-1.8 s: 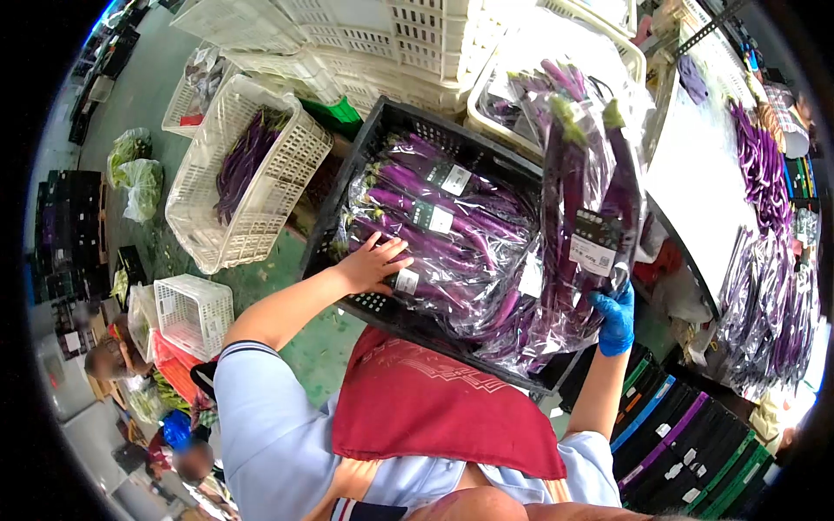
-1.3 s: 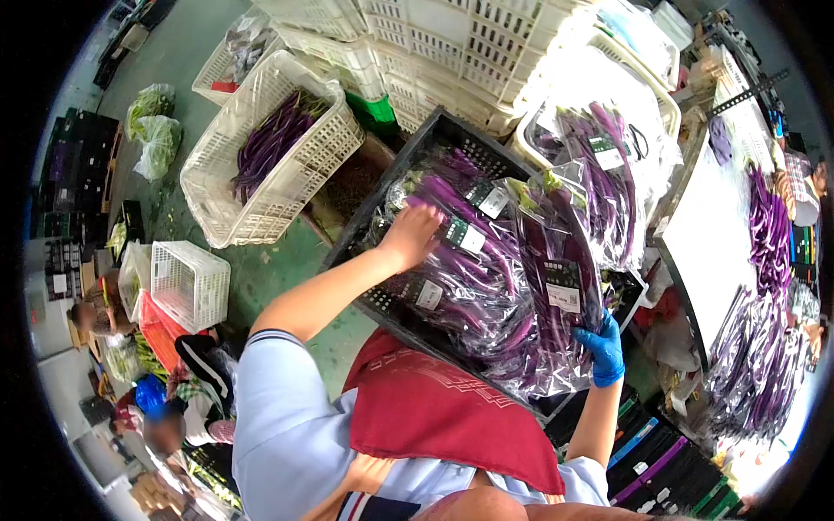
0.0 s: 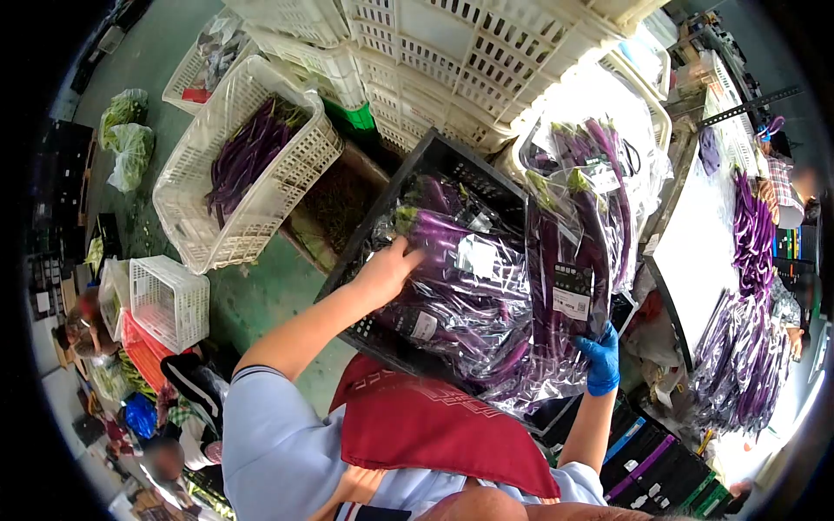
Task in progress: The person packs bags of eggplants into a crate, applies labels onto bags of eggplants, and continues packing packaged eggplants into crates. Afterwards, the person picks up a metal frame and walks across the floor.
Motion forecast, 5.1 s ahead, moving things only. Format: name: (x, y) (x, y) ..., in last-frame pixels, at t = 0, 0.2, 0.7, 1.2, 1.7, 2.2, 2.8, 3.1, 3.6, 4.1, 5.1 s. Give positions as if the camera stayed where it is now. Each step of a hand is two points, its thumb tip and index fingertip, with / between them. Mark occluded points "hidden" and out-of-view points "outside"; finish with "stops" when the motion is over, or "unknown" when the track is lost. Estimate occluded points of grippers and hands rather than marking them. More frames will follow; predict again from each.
bunch of bagged eggplants: (568, 271) (569, 268) (568, 282) (518, 290) (485, 254) (484, 239) stops
labelled bag of eggplants: (469, 254) (472, 252) (463, 272) (463, 272) hidden hidden hidden hidden hidden hidden hidden
labelled bag of long eggplants: (599, 176) (599, 176) (599, 176) (599, 176) (599, 176) (599, 176) (599, 204) (597, 201) (593, 200) (456, 285) (423, 300)
labelled bag of eggplants: hidden hidden hidden hidden hidden hidden hidden hidden hidden (597, 191) (461, 272)
left hand: (406, 274)/(421, 255) (413, 258)/(432, 246) (426, 261)/(435, 230) (450, 265)/(450, 241) (436, 226)/(440, 230) (433, 227)/(437, 230) (582, 191)/(579, 194) (596, 202)/(596, 204) (609, 215)/(608, 203) (487, 335)/(486, 314) (437, 371)/(446, 365)
right hand: (577, 342)/(584, 314) (577, 340)/(584, 311) (576, 349)/(582, 321) (550, 346)/(546, 314) (514, 257)/(517, 238) (511, 240)/(518, 230) (634, 216)/(621, 216) (625, 215)/(619, 222) (631, 209)/(624, 201) (618, 200)/(614, 203) (498, 296)/(499, 287)

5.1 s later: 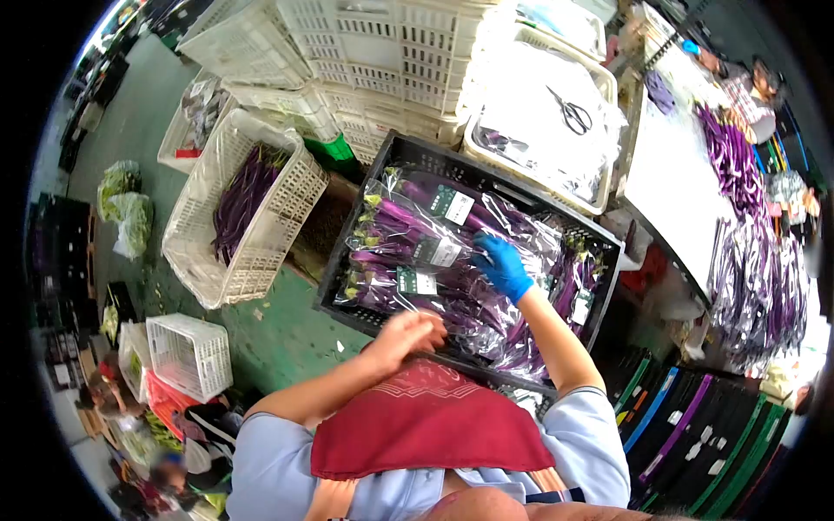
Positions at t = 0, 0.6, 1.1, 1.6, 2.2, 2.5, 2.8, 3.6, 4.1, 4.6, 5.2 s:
black plastic crate: (469, 260) (469, 260) (473, 268) (447, 260) (272, 343) (246, 354) (245, 329) (206, 167) (229, 168) (202, 173) (179, 164)
labelled bag of eggplants: (450, 257) (461, 262) (183, 165) (183, 165) (183, 165) (183, 165) (183, 165) (183, 165) (183, 165) (183, 165) hidden
left hand: (430, 326)/(439, 321) (424, 250)/(430, 222) (359, 217)/(347, 201) (324, 270)/(316, 287) (202, 421)/(208, 434) (181, 430)/(186, 438) (169, 393)/(173, 403) (122, 181)/(121, 191) (148, 176)/(146, 182) (137, 179)/(142, 181) (104, 250)/(107, 251)
right hand: (478, 257)/(477, 248) (508, 285)/(520, 266) (598, 302)/(620, 292) (606, 287)/(601, 289) (317, 294)/(322, 293) (269, 296)/(271, 299) (286, 296)/(290, 299) (270, 122)/(272, 127) (161, 171)/(165, 166) (124, 267)/(125, 260) (107, 213)/(110, 210)

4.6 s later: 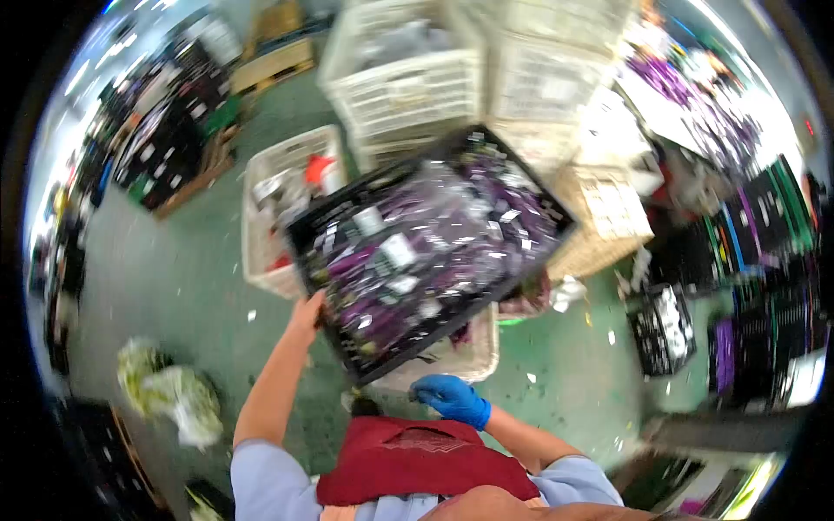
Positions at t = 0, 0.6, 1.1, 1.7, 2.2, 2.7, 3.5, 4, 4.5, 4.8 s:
black plastic crate: (424, 250) (373, 256) (373, 256) (373, 256) (373, 256) (373, 256) hidden hidden hidden hidden
left hand: (318, 293)/(323, 296) (198, 457)/(205, 456) (170, 334)/(173, 335) (168, 216)/(168, 220) (248, 47)/(251, 45) (297, 28)/(296, 29) (392, 5)/(390, 7) outside (503, 11)/(505, 14) (509, 16)/(510, 17)
right hand: (421, 397)/(412, 388) (246, 380)/(247, 374) (192, 300)/(196, 297) (178, 129)/(179, 132) (279, 78)/(282, 83) (330, 33)/(333, 36) (431, 3)/(433, 4) (485, 29)/(483, 29) (524, 22)/(524, 25) (525, 33)/(526, 36)

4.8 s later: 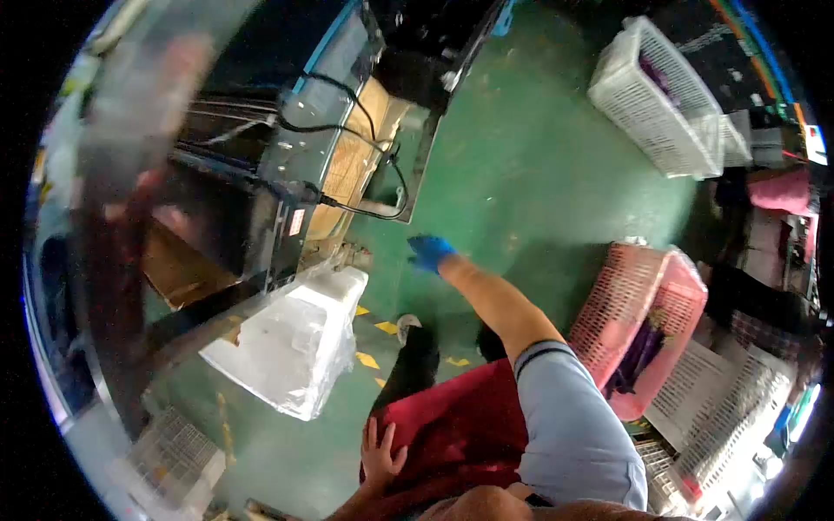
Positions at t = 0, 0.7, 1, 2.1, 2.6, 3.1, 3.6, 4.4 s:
wheeled metal frame: (397, 163) (437, 117) (461, 152) (555, 210) (589, 225) (630, 285) outside outside
left hand: (408, 450)/(393, 427) (432, 413)/(416, 387) (429, 415)/(417, 390) (501, 253)/(505, 225) (478, 130)/(459, 141) (414, 156)/(405, 154) (353, 240)/(373, 224) (438, 510)/(437, 503)
right hand: (408, 260)/(410, 242) (464, 215)/(473, 209) (499, 250)/(503, 238) (527, 324)/(527, 312) (547, 337)/(547, 326) (584, 344)/(581, 331) outside outside

